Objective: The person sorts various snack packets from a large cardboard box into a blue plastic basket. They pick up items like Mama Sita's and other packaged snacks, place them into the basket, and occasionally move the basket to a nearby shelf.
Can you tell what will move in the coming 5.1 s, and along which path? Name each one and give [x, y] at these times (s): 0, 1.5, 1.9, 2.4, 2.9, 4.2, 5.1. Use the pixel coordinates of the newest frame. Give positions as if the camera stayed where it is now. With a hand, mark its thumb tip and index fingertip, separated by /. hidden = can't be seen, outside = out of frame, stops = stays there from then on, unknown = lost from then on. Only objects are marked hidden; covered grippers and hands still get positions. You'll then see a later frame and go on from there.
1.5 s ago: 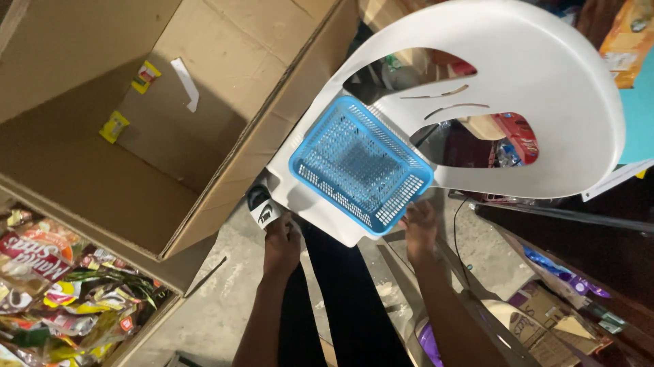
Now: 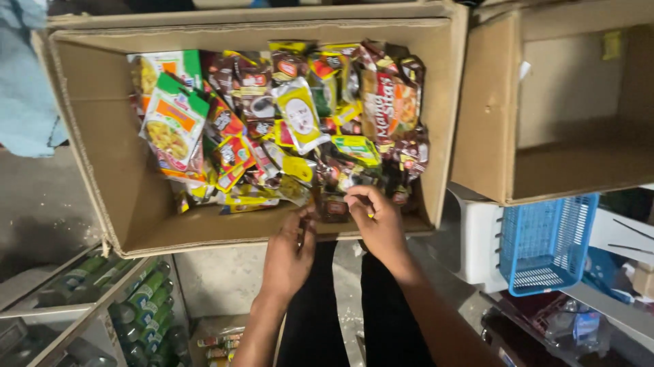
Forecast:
orange prawn crackers packet: hidden [214, 103] [264, 144] [164, 210] [341, 227] [575, 198] [562, 185]
green and white curry packet: [174, 120] [234, 125] [303, 175] [320, 178] [247, 144] stops
left hand: [312, 225]/[311, 208] [220, 156]/[211, 141] [261, 205]/[254, 186] [186, 255]/[181, 239] [301, 258]/[305, 237] [536, 218]/[545, 199] [517, 219]/[522, 193]
right hand: [350, 200]/[349, 192] [290, 173]/[293, 157] [309, 178]/[311, 164] [324, 183]/[326, 173] [353, 245]/[347, 222] [521, 207]/[520, 201] [522, 201]/[519, 203]

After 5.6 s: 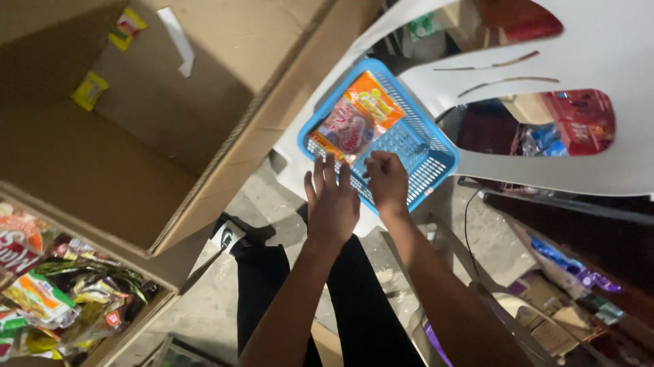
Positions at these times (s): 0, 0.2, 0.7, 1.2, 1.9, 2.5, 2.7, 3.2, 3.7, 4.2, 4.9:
green and white curry packet: [39, 300] [39, 300] [39, 300] [39, 300] [92, 296] [52, 290] [44, 284] [29, 293] outside outside [151, 321]
green and white curry packet: outside outside outside outside outside outside outside outside outside outside [55, 349]
left hand: [355, 195]/[341, 164] [323, 224]/[312, 196] outside/[46, 357] outside outside outside outside outside outside outside/[22, 339] outside/[94, 341]
right hand: [368, 162]/[371, 157] [334, 197]/[333, 193] [107, 337]/[108, 323] [9, 326]/[26, 285] outside outside outside outside outside outside [188, 322]/[190, 284]

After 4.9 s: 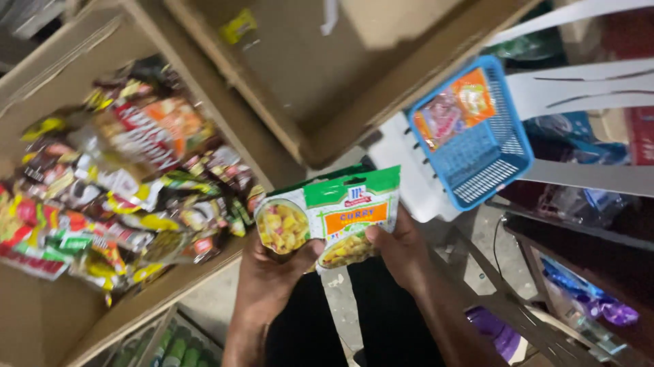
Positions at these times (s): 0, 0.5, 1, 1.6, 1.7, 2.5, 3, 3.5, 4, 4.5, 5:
green and white curry packet: [354, 217] [518, 166] [517, 144] [576, 119] [576, 119] [576, 119] hidden hidden hidden hidden hidden
green and white curry packet: [286, 219] [482, 163] [507, 150] [522, 128] [504, 129] [517, 152] [537, 129] hidden hidden hidden hidden
green and white curry packet: [314, 240] [509, 205] [532, 190] [548, 167] [546, 165] [505, 147] [532, 138] [542, 130] [534, 135] [533, 135] [528, 151]
left hand: [319, 246]/[308, 223] [448, 192]/[434, 174] [473, 174]/[457, 154] [501, 154]/[481, 134] [505, 154]/[485, 130] [485, 153]/[468, 147] [504, 135]/[500, 130] [507, 137]/[501, 114] [502, 141]/[500, 121] [513, 139]/[514, 122] [501, 166]/[495, 152]
right hand: [366, 231]/[365, 202] [503, 192]/[501, 184] [489, 172]/[495, 160] [506, 167]/[502, 159] [510, 169]/[504, 167] [528, 165]/[524, 164] [537, 165]/[539, 157] [528, 159]/[547, 145] [518, 159]/[534, 144] [503, 162]/[515, 143] [513, 162]/[518, 149]

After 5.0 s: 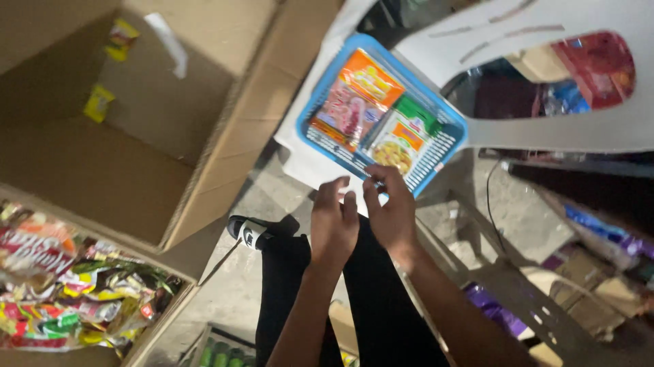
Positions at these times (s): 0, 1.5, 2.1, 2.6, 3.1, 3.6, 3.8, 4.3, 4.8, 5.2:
Mama Sita's packet with orange label: [36, 250] [36, 250] [36, 250] [36, 250] [24, 164] [55, 305] [71, 318] [64, 325] [57, 318] [49, 319]
left hand: [350, 194]/[345, 179] outside outside outside outside outside outside outside outside outside
right hand: [366, 184]/[368, 168] outside outside outside outside outside outside outside outside outside

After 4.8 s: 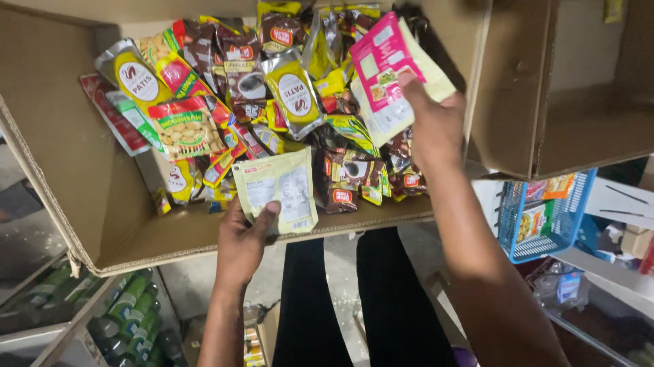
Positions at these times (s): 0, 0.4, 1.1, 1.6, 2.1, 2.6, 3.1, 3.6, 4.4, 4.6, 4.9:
Mama Sita's packet with orange label: [276, 192] [271, 187] [386, 209] [459, 241] [549, 260] [563, 259] [564, 254] [571, 278] [575, 243] [568, 236] [560, 233]
Mama Sita's kare-kare packet with green label: [429, 82] [400, 149] [473, 236] [526, 280] [578, 281] [568, 245] [588, 244] [602, 248] hidden hidden hidden
pink seasoning packet: [385, 69] [358, 116] [397, 146] hidden hidden hidden hidden hidden hidden hidden hidden
left hand: [276, 206]/[273, 189] [274, 204]/[268, 189] [428, 268]/[423, 228] [502, 276]/[492, 253] [573, 278]/[563, 264] [581, 274]/[569, 258] [578, 269]/[568, 256] [592, 293]/[613, 285] [570, 239]/[588, 227] [560, 238]/[576, 229] [558, 239]/[576, 231]
right hand: [402, 80]/[404, 70] [419, 128]/[414, 122] [437, 272]/[464, 226] [516, 288]/[509, 277] [569, 299]/[561, 292] [554, 265]/[555, 262] [548, 249]/[574, 238] [584, 280]/[570, 268] [596, 262]/[616, 254] [572, 244]/[593, 231] [554, 241]/[578, 232]

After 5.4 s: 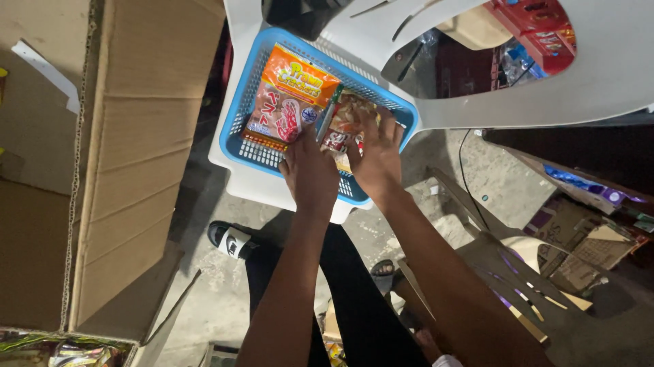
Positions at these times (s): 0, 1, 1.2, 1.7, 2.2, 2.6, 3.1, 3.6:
green and white curry packet: hidden hidden [387, 228] [356, 177] [342, 140] [344, 139] [346, 135] [347, 135]
green and white curry packet: hidden hidden hidden [340, 197] [322, 199] [320, 187] [309, 169] [305, 161]
Mama Sita's packet with orange label: [349, 127] [353, 217] [352, 239] [318, 235] [302, 240] [299, 233] [299, 219] [320, 201]
Mama Sita's kare-kare packet with green label: hidden [340, 202] [337, 209] hidden hidden hidden hidden [276, 221]
left hand: [330, 152]/[313, 123] [346, 221]/[344, 184] [341, 227]/[339, 188] [303, 221]/[307, 204] [281, 223]/[283, 204] [277, 219]/[277, 198] [272, 214]/[266, 189] [277, 211]/[266, 191]
right hand: [350, 145]/[359, 110] [369, 205]/[355, 185] [362, 211]/[355, 206] [380, 171]/[376, 166] [346, 165]/[361, 125] [343, 162]/[342, 129] [351, 163]/[348, 133] [355, 191]/[360, 184]

